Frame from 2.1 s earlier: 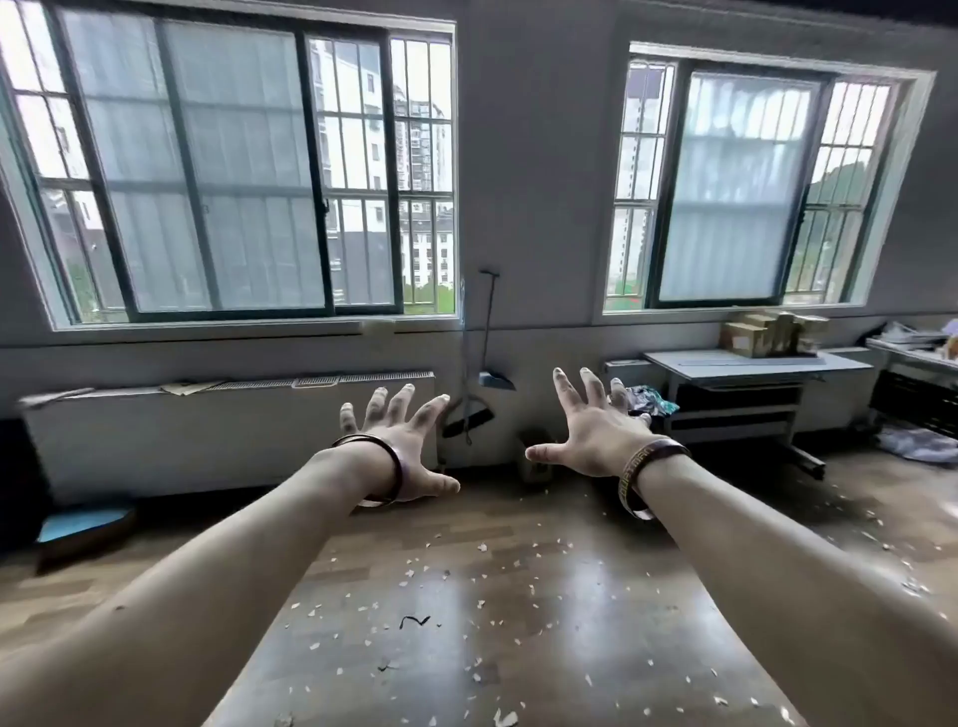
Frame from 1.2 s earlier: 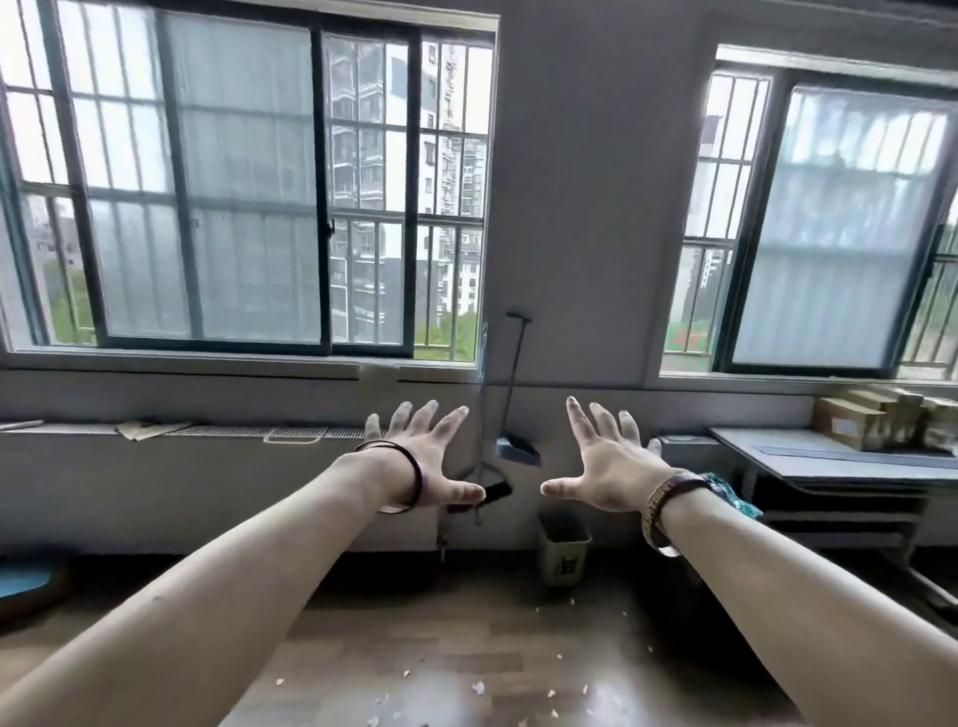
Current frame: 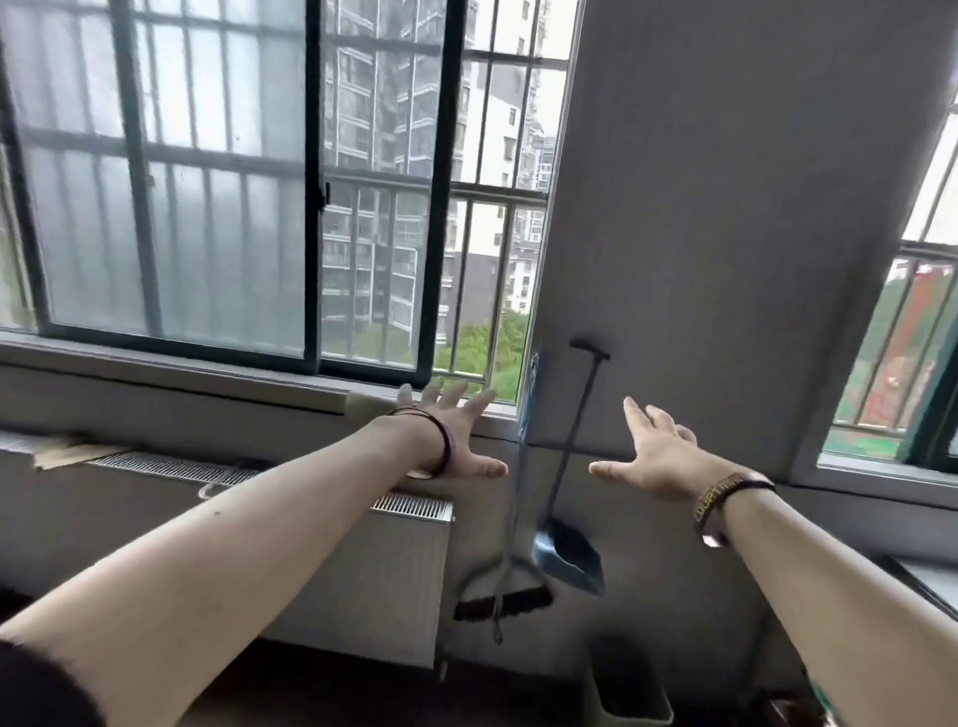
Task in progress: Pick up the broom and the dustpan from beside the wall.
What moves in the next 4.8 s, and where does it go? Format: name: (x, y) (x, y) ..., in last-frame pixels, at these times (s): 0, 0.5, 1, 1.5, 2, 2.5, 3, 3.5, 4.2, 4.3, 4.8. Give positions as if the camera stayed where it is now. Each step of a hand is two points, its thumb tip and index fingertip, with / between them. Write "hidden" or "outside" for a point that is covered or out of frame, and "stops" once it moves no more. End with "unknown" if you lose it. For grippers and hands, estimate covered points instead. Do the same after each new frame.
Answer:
broom with blue ribbon: (513, 510) (513, 510) (513, 510) (516, 490) (508, 497) (538, 479) (571, 535) (575, 580) (585, 710) outside outside
blue long-handled dustpan: (564, 552) (564, 552) (564, 552) (564, 552) (588, 468) (595, 452) (581, 546) (594, 578) (611, 689) (598, 693) (534, 671)
left hand: (506, 468)/(494, 385) (533, 407)/(520, 357) (539, 377)/(530, 347) (540, 367)/(530, 361) (537, 366)/(533, 361) (561, 349)/(555, 357) (584, 388)/(582, 382) (616, 412)/(611, 418) (635, 501)/(646, 489) (619, 508)/(639, 495) (570, 506)/(568, 488)
right hand: (589, 460)/(631, 394) (605, 428)/(631, 390) (588, 389)/(609, 363) (582, 377)/(598, 373) (589, 371)/(595, 376) (596, 348)/(602, 355) (568, 367)/(575, 371) (618, 399)/(614, 415) (621, 503)/(611, 506) (611, 515)/(605, 514) (580, 606)/(584, 601)

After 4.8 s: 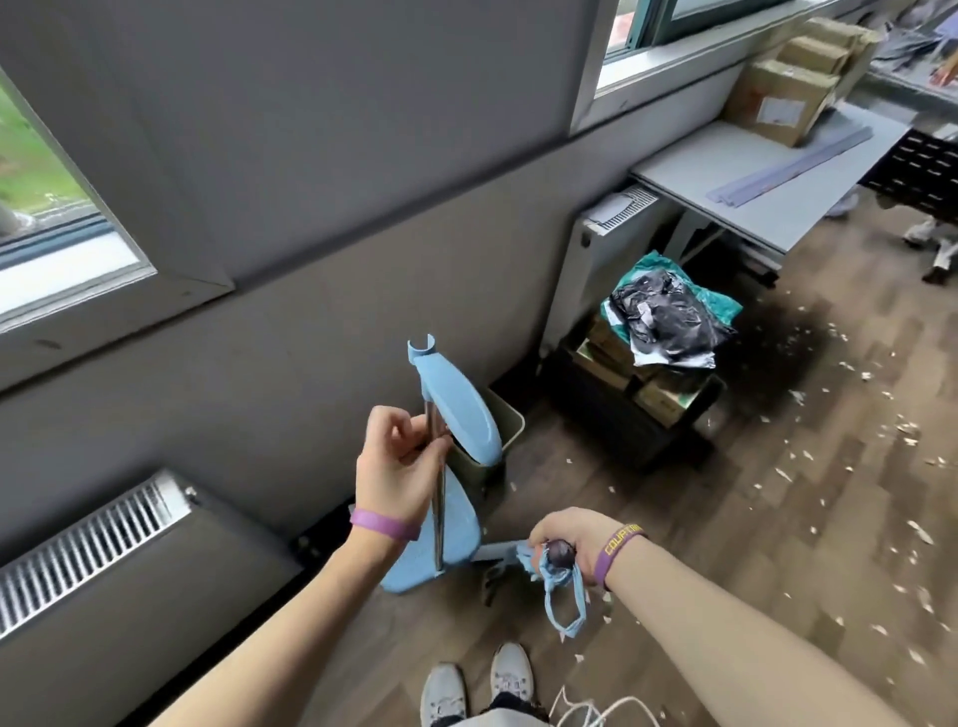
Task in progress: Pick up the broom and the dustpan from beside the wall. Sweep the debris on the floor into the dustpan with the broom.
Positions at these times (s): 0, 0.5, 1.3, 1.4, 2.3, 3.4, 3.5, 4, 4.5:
broom with blue ribbon: (516, 555) (512, 557) (492, 549) (497, 554) (539, 583) (705, 542) (692, 530) (663, 502) (802, 574)
blue long-handled dustpan: (437, 537) (395, 589) (358, 575) (358, 578) (423, 563) (606, 509) (598, 502) (584, 486) (709, 512)
left hand: (439, 447)/(426, 435) (384, 518)/(386, 530) (349, 560)/(350, 585) (344, 595)/(342, 590) (402, 567)/(402, 572) (611, 487)/(609, 489) (608, 482)/(609, 487) (609, 469)/(600, 461) (756, 506)/(746, 501)
right hand: (529, 556)/(535, 553) (531, 582)/(533, 583) (552, 536)/(540, 516) (556, 534)/(546, 520) (611, 601)/(593, 578) (806, 585)/(780, 565) (786, 567)/(762, 548) (748, 537)/(721, 519) (946, 622)/(903, 606)

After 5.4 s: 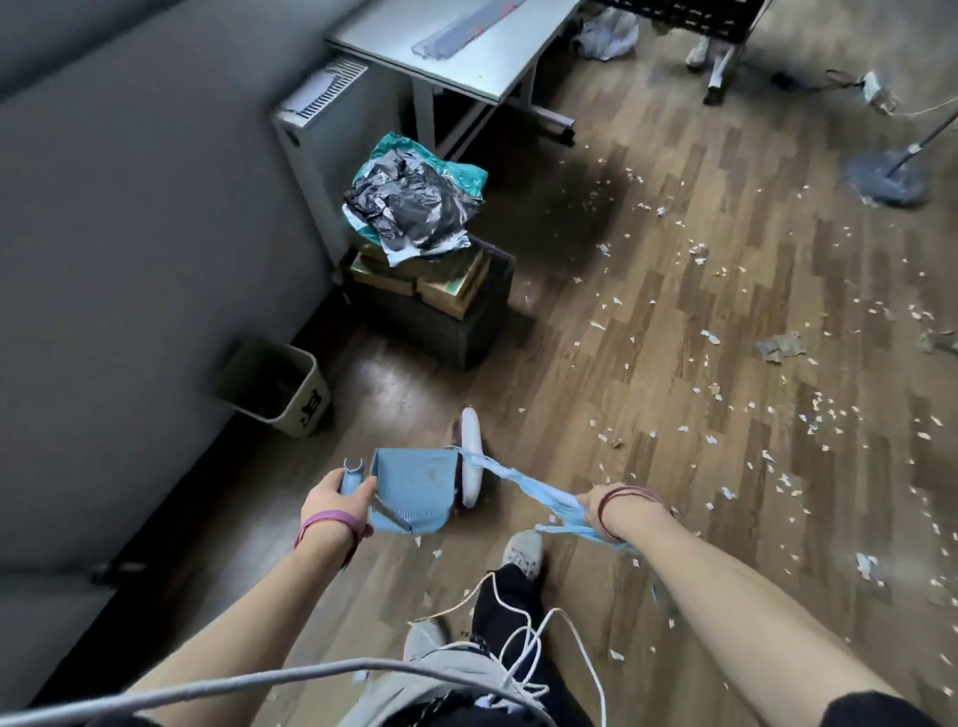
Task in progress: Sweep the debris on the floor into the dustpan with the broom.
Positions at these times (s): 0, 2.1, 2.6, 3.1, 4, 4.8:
broom with blue ribbon: (531, 487) (625, 374) (671, 325) (714, 277) (789, 231) (705, 177)
blue long-handled dustpan: (412, 489) (554, 349) (673, 307) (650, 257) (739, 187) (666, 180)
left hand: (373, 476)/(369, 475) (545, 340)/(536, 342) (650, 305)/(642, 302) (629, 246)/(628, 248) (719, 180)/(718, 181) (663, 171)/(657, 175)
right hand: (612, 532)/(591, 510) (695, 406)/(669, 394) unknown

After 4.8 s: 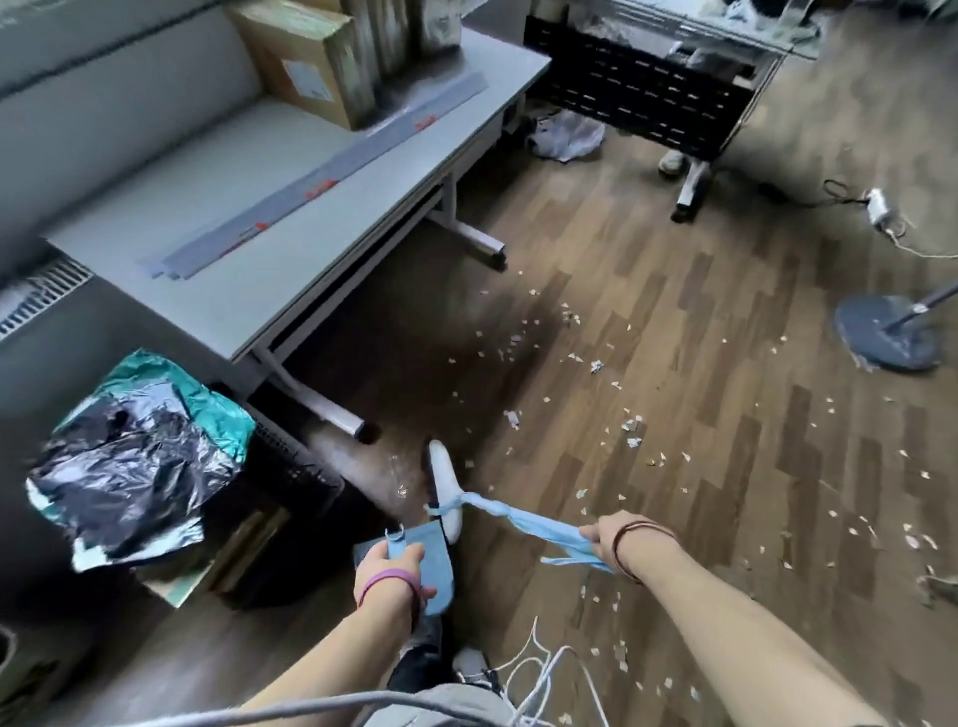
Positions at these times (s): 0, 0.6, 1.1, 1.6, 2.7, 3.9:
broom with blue ribbon: (516, 517) (467, 461) (647, 401) (719, 395) (538, 289) (733, 269)
blue long-handled dustpan: (419, 562) (400, 506) (568, 383) (632, 330) (477, 269) (679, 210)
left hand: (417, 544)/(412, 543) (390, 501)/(380, 497) (556, 385)/(549, 383) (597, 337)/(592, 331) (470, 272)/(458, 272) (641, 190)/(642, 194)
right hand: (598, 545)/(583, 530) (530, 465)/(516, 460) (712, 416)/(700, 422) (777, 419)/(767, 422) (581, 302)/(573, 303) (783, 292)/(767, 300)

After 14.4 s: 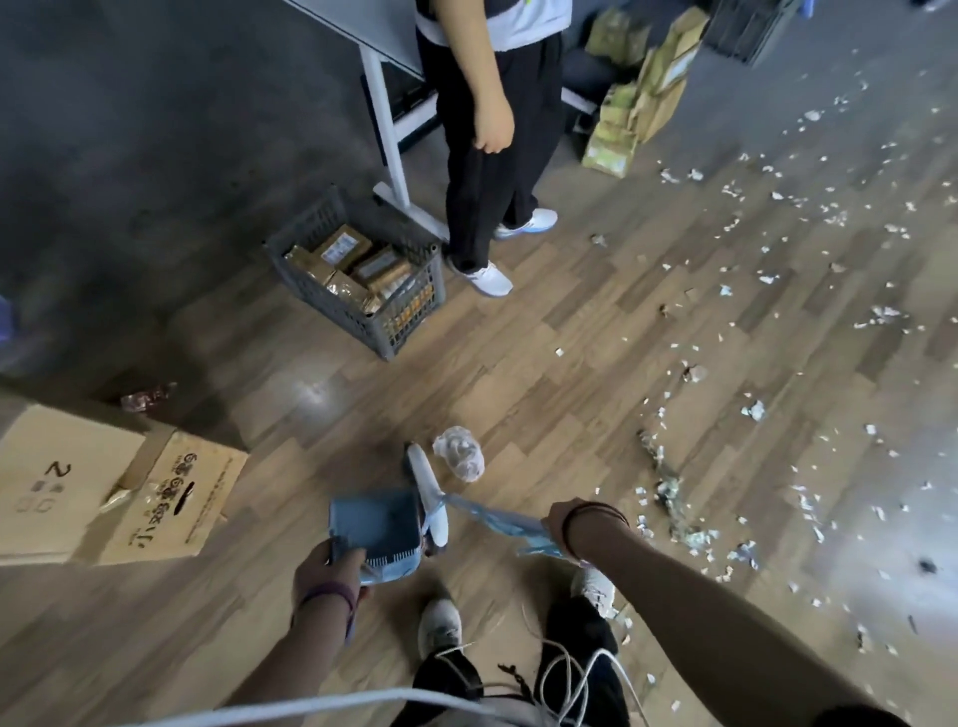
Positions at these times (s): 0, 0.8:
blue long-handled dustpan: (376, 535) (841, 444)
left hand: (359, 551)/(359, 542) (787, 444)/(794, 439)

